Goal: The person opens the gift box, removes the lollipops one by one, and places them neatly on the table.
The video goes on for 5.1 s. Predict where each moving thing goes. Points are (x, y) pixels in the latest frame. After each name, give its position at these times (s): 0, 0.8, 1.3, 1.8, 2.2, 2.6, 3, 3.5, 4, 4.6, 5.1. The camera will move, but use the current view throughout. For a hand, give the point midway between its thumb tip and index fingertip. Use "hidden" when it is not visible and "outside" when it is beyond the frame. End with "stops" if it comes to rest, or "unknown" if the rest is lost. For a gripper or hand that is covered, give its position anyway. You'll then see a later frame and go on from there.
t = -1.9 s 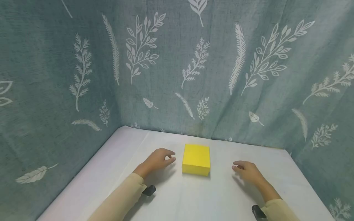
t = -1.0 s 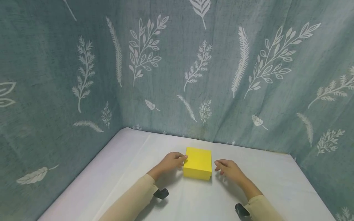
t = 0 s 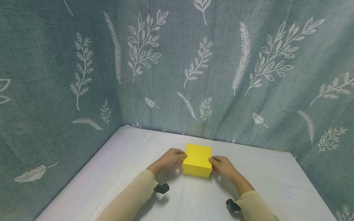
yellow box lid: (198, 157) (197, 150) (194, 143) (193, 139) (191, 142) (187, 145) (181, 149) (166, 156) (152, 162) (138, 169) (129, 173)
left hand: (182, 154) (181, 146) (178, 138) (174, 137) (171, 138) (169, 137) (163, 140) (150, 148) (137, 153) (125, 160) (115, 164)
right hand: (204, 158) (204, 149) (201, 143) (200, 141) (198, 144) (197, 144) (191, 147) (176, 154) (162, 160) (148, 169) (139, 173)

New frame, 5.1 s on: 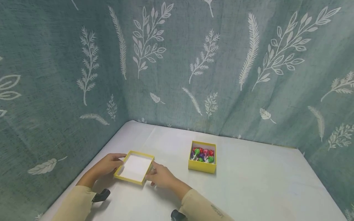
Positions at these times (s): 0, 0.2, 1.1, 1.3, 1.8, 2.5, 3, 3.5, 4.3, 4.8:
left hand: (121, 159) (120, 160) (117, 162) (117, 161) (127, 146) (158, 146) (176, 148) (189, 156) (188, 156) (185, 153)
right hand: (145, 168) (143, 168) (140, 170) (140, 170) (144, 171) (175, 169) (189, 157) (198, 152) (192, 149) (186, 150)

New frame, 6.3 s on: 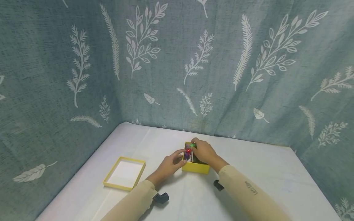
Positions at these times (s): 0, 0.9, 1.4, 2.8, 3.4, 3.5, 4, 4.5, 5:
green lollipop: (193, 146) (212, 146) (220, 151) (218, 153) stops
right hand: (187, 145) (205, 145) (214, 149) (212, 154) stops

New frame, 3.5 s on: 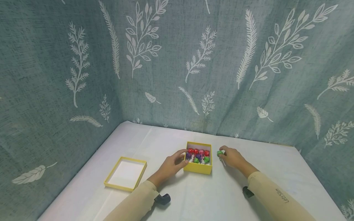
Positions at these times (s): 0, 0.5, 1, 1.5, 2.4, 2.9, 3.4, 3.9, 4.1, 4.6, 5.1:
right hand: (215, 153) (213, 153) (214, 152) (214, 151) (198, 149) (191, 153) (188, 158) stops

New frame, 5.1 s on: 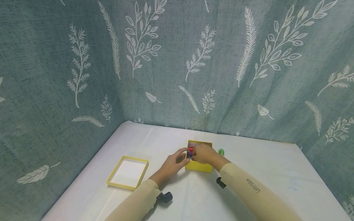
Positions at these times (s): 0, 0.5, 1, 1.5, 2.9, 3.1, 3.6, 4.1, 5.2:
green lollipop: hidden hidden (194, 154) (196, 149) (217, 144) (222, 145) (229, 147) (230, 151) (229, 153)
right hand: (189, 159) (187, 158) (187, 159) (187, 153) (210, 144) (214, 145) (222, 148) (224, 150) (223, 151)

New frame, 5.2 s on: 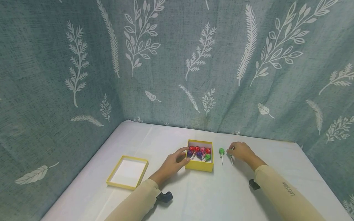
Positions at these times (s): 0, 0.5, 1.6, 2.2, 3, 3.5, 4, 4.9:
green lollipop: (208, 157) (208, 157) (208, 157) (208, 157) (208, 157) hidden hidden (200, 148)
right hand: (224, 151) (225, 151) (225, 149) (217, 149) (198, 146) (194, 151) (192, 156) (193, 150)

